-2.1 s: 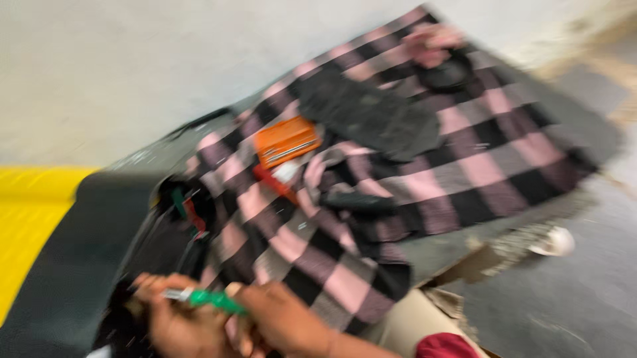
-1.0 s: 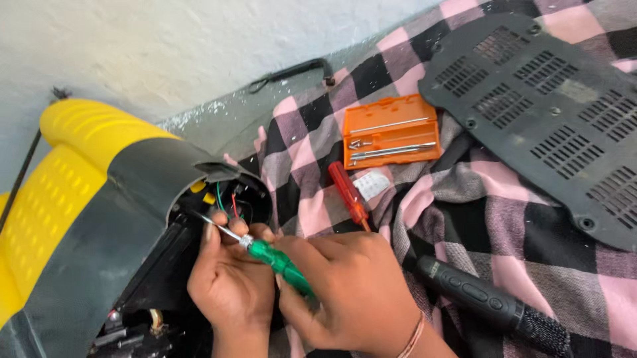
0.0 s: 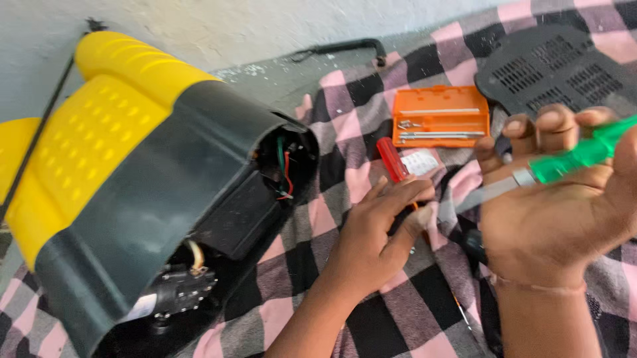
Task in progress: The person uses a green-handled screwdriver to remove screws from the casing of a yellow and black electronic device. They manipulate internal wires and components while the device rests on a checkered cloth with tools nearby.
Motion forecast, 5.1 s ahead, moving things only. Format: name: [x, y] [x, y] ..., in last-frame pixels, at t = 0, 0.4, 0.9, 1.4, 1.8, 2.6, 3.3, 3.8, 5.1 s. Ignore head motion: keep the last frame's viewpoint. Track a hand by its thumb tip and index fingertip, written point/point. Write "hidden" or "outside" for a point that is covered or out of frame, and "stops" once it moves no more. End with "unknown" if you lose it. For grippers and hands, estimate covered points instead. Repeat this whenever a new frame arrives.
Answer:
green-handled screwdriver: [552, 168] [344, 257] [332, 263] [330, 257] [330, 249] [327, 243] [343, 198] [335, 214] [288, 157]
left hand: [425, 215]/[424, 184] [343, 175]/[350, 168] [318, 168]/[329, 163] [275, 174]/[283, 155] [236, 190]/[263, 163] [231, 192]/[257, 164] [209, 232]/[250, 188] [192, 252]/[246, 189] [217, 215]/[250, 188]
right hand: [609, 137]/[567, 132] [343, 263]/[345, 243] [338, 258]/[323, 250] [335, 249]/[334, 245] [346, 249]/[328, 239] [346, 246]/[340, 234] [345, 200]/[341, 188] [338, 217]/[335, 205] [284, 173]/[284, 168]

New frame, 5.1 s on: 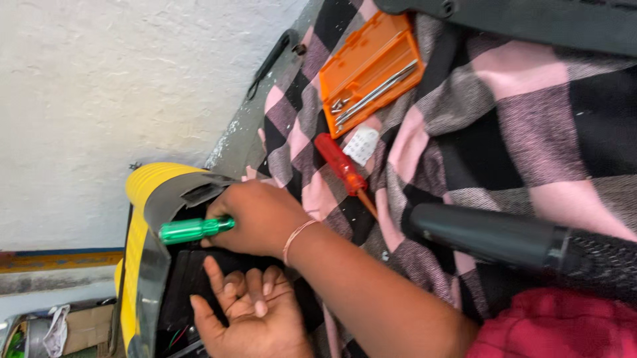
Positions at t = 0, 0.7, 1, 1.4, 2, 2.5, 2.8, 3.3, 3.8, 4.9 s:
green-handled screwdriver: [211, 227] [210, 221] [208, 232] [209, 232] [211, 235] [211, 234] [205, 236] [203, 237] [207, 231] [246, 237]
left hand: [191, 306]/[209, 266] [191, 308]/[208, 266] [187, 313]/[207, 273] [199, 303]/[211, 266] [187, 299]/[212, 270] [208, 281]/[214, 257] [211, 274]/[216, 253] [221, 276]/[227, 263] [246, 279]/[251, 268] [262, 283]/[283, 256]
right hand: [211, 246]/[217, 236] [217, 240]/[210, 232] [210, 248]/[208, 239] [222, 249]/[221, 238] [217, 258]/[217, 238] [218, 249]/[212, 234] [221, 246]/[209, 239] [225, 252]/[206, 234] [215, 243]/[209, 236] [249, 244]/[229, 242]

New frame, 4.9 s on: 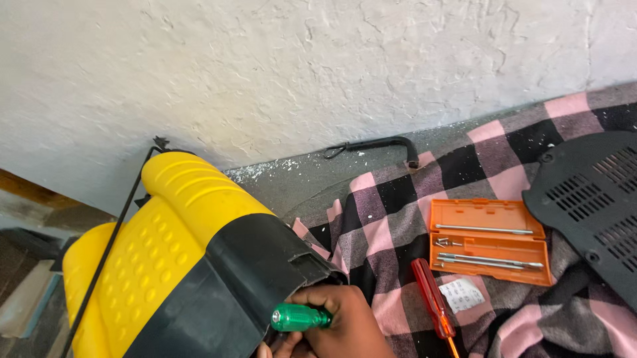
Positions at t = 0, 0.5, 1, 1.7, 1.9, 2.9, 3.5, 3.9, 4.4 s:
green-handled screwdriver: [307, 317] [314, 316] [317, 315] [319, 319] [322, 315] outside outside outside outside
left hand: [254, 335]/[288, 315] [264, 350]/[307, 341] unknown
right hand: [306, 327]/[286, 313] [309, 324]/[293, 314] [305, 320]/[304, 302] [316, 328]/[298, 312] [308, 319]/[300, 310] outside outside outside outside

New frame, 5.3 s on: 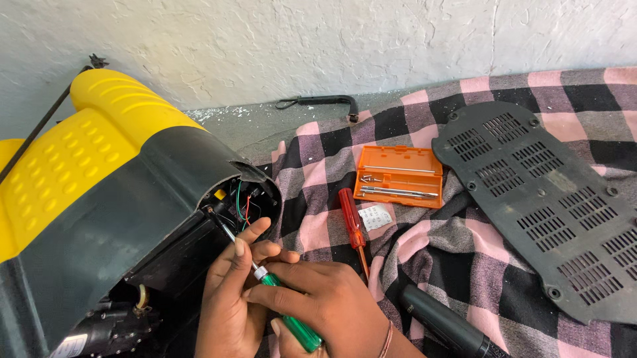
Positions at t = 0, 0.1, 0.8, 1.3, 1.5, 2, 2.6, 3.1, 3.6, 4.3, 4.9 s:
green-handled screwdriver: [270, 282] [270, 282] [271, 288] [282, 264] [281, 267] [274, 273] [270, 272] [277, 264] [268, 269] [274, 259] [277, 258]
left hand: [239, 241]/[266, 223] [239, 241]/[265, 223] [237, 240]/[264, 224] [248, 245]/[265, 223] [247, 242]/[259, 235] [238, 239]/[252, 232] [232, 240]/[250, 238] [245, 247]/[254, 239] [241, 248]/[256, 235] [256, 256]/[268, 236] [259, 256]/[273, 239]
right hand: [277, 336]/[252, 292] [277, 336]/[252, 292] [281, 321]/[270, 278] [302, 267]/[292, 267] [304, 265]/[288, 272] [281, 293]/[288, 274] [292, 300]/[301, 277] [287, 283]/[301, 254] [280, 276]/[276, 276] [275, 281]/[280, 274] [294, 269]/[295, 285]

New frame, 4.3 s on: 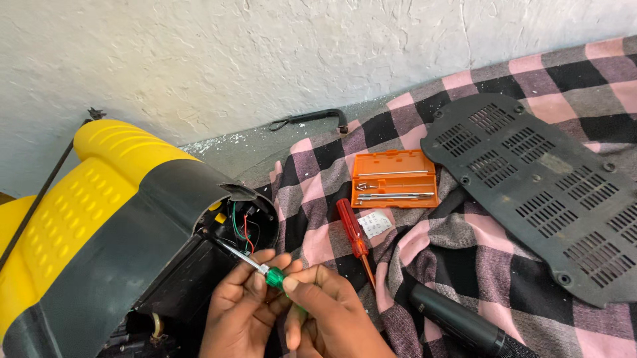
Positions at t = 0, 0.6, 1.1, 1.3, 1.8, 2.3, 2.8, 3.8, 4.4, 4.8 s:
green-handled screwdriver: [274, 276] [277, 275] [277, 277] [277, 280] [246, 294] [267, 286] [253, 290] [267, 287] [276, 280] [275, 282]
left hand: [259, 275]/[270, 255] [261, 275]/[274, 258] [271, 263]/[275, 253] [268, 272]/[288, 257] [243, 297]/[276, 273] [242, 305]/[273, 272] [260, 299]/[290, 271] [259, 282]/[275, 267] [256, 276]/[270, 266] [249, 280]/[268, 269]
right hand: [276, 298]/[282, 291] [294, 284]/[297, 300] [293, 302]/[298, 274] [295, 297]/[302, 279] [278, 322]/[283, 297] [280, 324]/[305, 307] [299, 332]/[292, 307] [299, 329]/[318, 309] [303, 326]/[319, 302] [305, 325]/[319, 305]

